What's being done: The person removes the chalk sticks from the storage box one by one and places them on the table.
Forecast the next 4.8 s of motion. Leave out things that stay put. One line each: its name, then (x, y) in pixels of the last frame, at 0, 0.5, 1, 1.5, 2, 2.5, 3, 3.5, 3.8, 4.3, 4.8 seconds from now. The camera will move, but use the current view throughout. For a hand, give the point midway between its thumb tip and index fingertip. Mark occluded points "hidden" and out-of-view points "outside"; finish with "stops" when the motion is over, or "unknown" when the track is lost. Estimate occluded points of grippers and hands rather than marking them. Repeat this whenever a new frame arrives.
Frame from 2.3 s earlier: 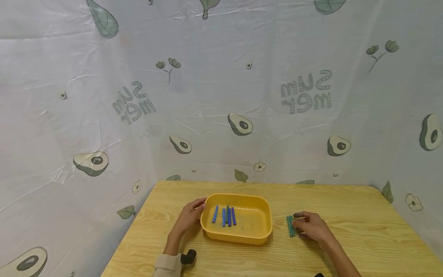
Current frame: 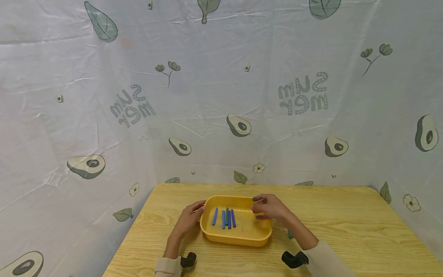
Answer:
dark blue chalk stick: (233, 219) (233, 219) (233, 219) (233, 219) (233, 219) (234, 219) (235, 218) (235, 217) (236, 215) (239, 213) (242, 213)
right hand: (256, 205) (251, 205) (246, 207) (241, 210) (238, 214) (237, 215) (237, 216) (238, 215) (239, 213) (242, 211) (245, 210)

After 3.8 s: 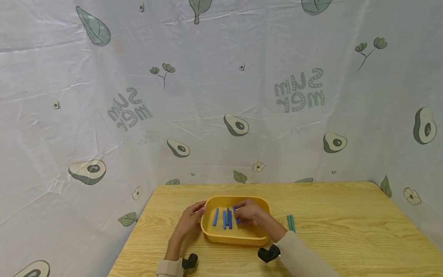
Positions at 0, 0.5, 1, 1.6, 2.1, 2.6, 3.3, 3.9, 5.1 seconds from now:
dark blue chalk stick: (236, 215) (239, 213) (242, 213) (247, 211) (251, 208) (257, 207) (265, 211) (275, 214) (292, 225)
right hand: (239, 213) (242, 210) (245, 210) (250, 208) (255, 204) (260, 203) (269, 206) (280, 210) (297, 220)

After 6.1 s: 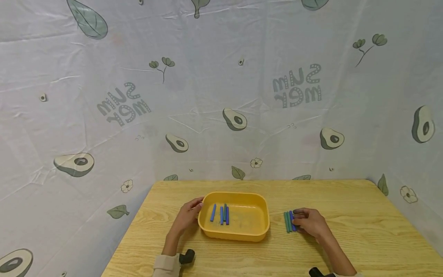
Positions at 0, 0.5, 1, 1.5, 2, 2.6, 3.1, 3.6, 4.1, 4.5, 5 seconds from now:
right hand: (297, 216) (297, 214) (294, 208) (279, 199) (268, 200) (258, 202) (252, 203) (245, 204) (241, 207) (237, 209) (233, 211)

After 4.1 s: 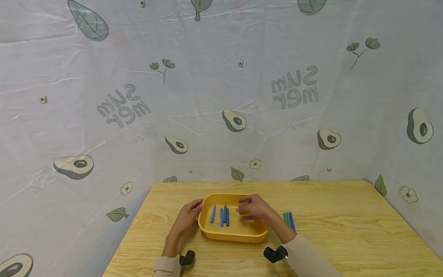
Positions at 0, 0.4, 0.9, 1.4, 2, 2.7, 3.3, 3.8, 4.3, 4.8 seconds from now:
dark blue chalk stick: (228, 217) (228, 217) (228, 217) (228, 217) (228, 218) (229, 215) (233, 211) (237, 208) (240, 206) (245, 204)
right hand: (242, 206) (238, 208) (234, 210) (231, 212) (231, 215) (233, 214) (237, 209) (241, 205) (244, 203) (249, 201)

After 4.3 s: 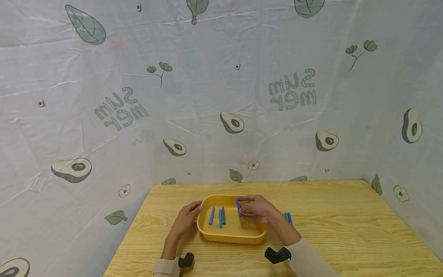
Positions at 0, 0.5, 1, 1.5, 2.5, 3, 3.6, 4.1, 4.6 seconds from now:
dark blue chalk stick: (239, 208) (244, 206) (247, 208) (257, 207) (271, 211) (281, 213) (288, 219) (291, 220) (294, 221)
right hand: (242, 205) (247, 203) (251, 204) (261, 203) (276, 208) (285, 210) (293, 215) (297, 217) (299, 218)

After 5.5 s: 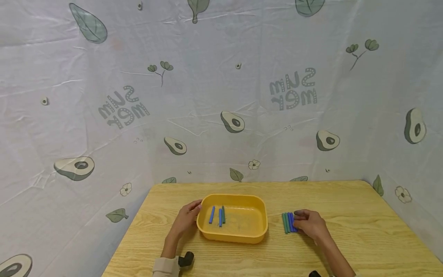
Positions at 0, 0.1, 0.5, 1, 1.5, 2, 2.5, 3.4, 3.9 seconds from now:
right hand: (297, 218) (297, 218) (297, 217) (296, 215) (288, 208) (278, 204) (268, 202) (258, 200) (252, 201)

